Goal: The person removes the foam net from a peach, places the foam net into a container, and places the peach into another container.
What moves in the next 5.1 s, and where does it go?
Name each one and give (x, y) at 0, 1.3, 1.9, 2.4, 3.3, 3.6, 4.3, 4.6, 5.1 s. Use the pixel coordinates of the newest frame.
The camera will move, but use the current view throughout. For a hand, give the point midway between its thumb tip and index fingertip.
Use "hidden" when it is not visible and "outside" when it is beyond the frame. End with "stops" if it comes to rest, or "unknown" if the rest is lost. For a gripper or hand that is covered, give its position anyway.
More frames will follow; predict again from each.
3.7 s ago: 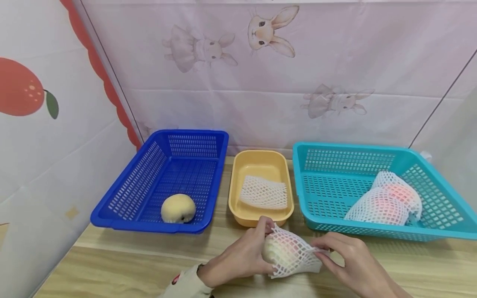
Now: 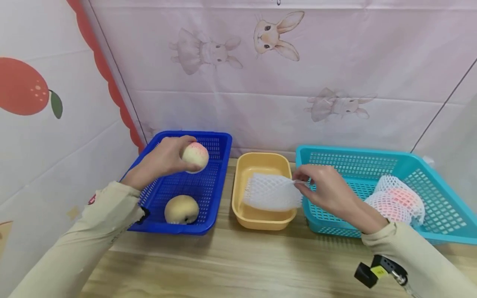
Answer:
pale yellow and pink peach: (195, 157) (194, 182) (188, 186) stops
white foam net: (273, 192) (262, 170) (260, 170) (267, 168) stops
left hand: (196, 156) (196, 180) (199, 171) (215, 167) (268, 183) (277, 192) (323, 195) (328, 203) (315, 186)
right hand: (291, 184) (273, 177) (271, 177) (283, 167) (334, 182) (358, 189) (383, 203) (377, 206) (381, 211)

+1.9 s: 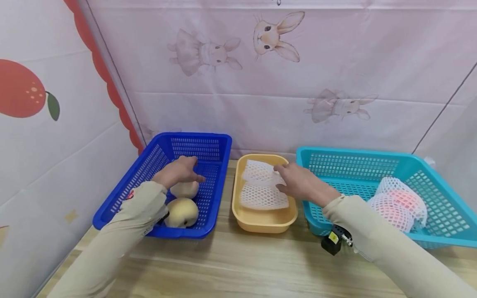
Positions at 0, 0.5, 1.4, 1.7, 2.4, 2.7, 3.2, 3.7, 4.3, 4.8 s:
rosy pink peach: (393, 214) (393, 214) (393, 214) (393, 214) (393, 214) (393, 214) (394, 217) (393, 218) (388, 218) (377, 212)
white foam net: (390, 212) (390, 212) (390, 212) (390, 212) (390, 212) (390, 212) (394, 217) (394, 219) (388, 218) (376, 213)
left hand: (198, 172) (215, 168) (268, 185) (277, 195) (324, 197) (329, 205) (316, 188) (309, 189) (305, 200) (304, 203)
right hand: (272, 178) (283, 169) (335, 184) (359, 191) (384, 205) (378, 208) (382, 213) (377, 212) (374, 212) (366, 209)

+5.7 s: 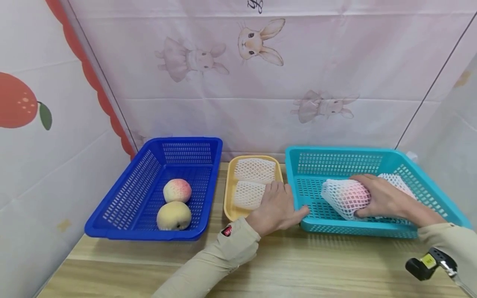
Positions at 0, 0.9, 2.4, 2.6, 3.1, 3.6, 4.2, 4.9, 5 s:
rosy pink peach: (354, 196) (350, 197) (291, 260) (286, 259) (281, 260) (281, 259) (282, 257) stops
white foam net: (346, 197) (340, 196) (284, 261) (279, 260) (275, 261) (275, 260) (279, 256) (282, 252) (282, 252)
left hand: (292, 202) (291, 203) (250, 247) (248, 249) (245, 251) (242, 251) (248, 245) (264, 250) (265, 251)
right hand: (347, 196) (342, 196) (288, 257) (284, 256) (279, 257) (277, 256) (294, 249) stops

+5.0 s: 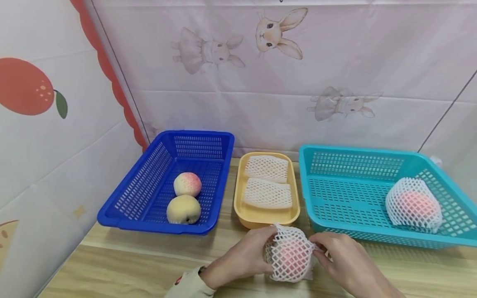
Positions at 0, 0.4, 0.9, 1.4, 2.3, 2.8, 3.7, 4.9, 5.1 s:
rosy pink peach: (291, 257) (291, 258) (291, 258) (279, 246) (269, 233) (258, 220) (223, 191) (171, 188) (163, 190)
white foam net: (291, 253) (293, 255) (294, 255) (293, 249) (296, 246) (299, 244) (289, 230) (269, 199) (266, 200)
left hand: (274, 251) (279, 252) (275, 253) (269, 242) (268, 234) (257, 219) (223, 189) (172, 184) (164, 187)
right hand: (306, 248) (306, 250) (309, 248) (314, 245) (320, 243) (324, 239) (314, 222) (287, 188) (282, 190)

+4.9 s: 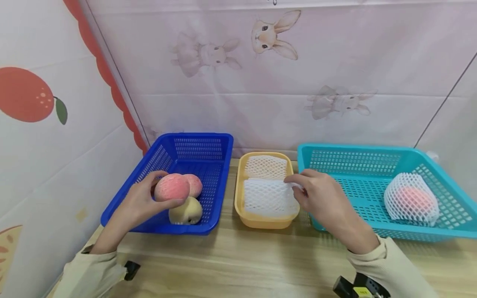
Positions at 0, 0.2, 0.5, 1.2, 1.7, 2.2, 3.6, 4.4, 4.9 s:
rosy pink peach: (172, 190) (164, 192) (158, 196) (157, 205) (156, 210) stops
white foam net: (269, 198) (266, 199) (262, 203) stops
left hand: (173, 186) (165, 189) (157, 193) (160, 201) (159, 208) (158, 206) (216, 180) (267, 189) (291, 197)
right hand: (286, 186) (281, 189) (276, 195) (270, 208) (266, 213) (272, 197) (295, 191) (352, 182) (391, 188)

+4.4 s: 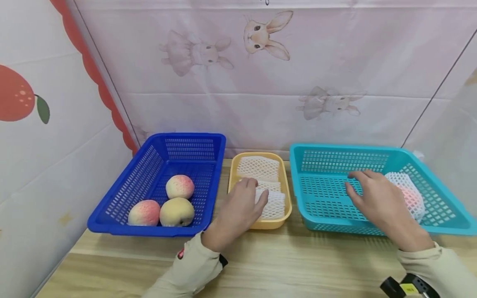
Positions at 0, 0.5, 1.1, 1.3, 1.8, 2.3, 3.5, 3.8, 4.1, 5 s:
peach wrapped in white foam net: (406, 197) (391, 195) (395, 195) (395, 195) (390, 196) (385, 195) (379, 192) (378, 190) (376, 187) (366, 186)
left hand: (259, 189) (283, 197) (298, 202) stops
right hand: (342, 182) (380, 187) (405, 194) (403, 195) (398, 194) (389, 199) (377, 193) (376, 191) (375, 188) (365, 190)

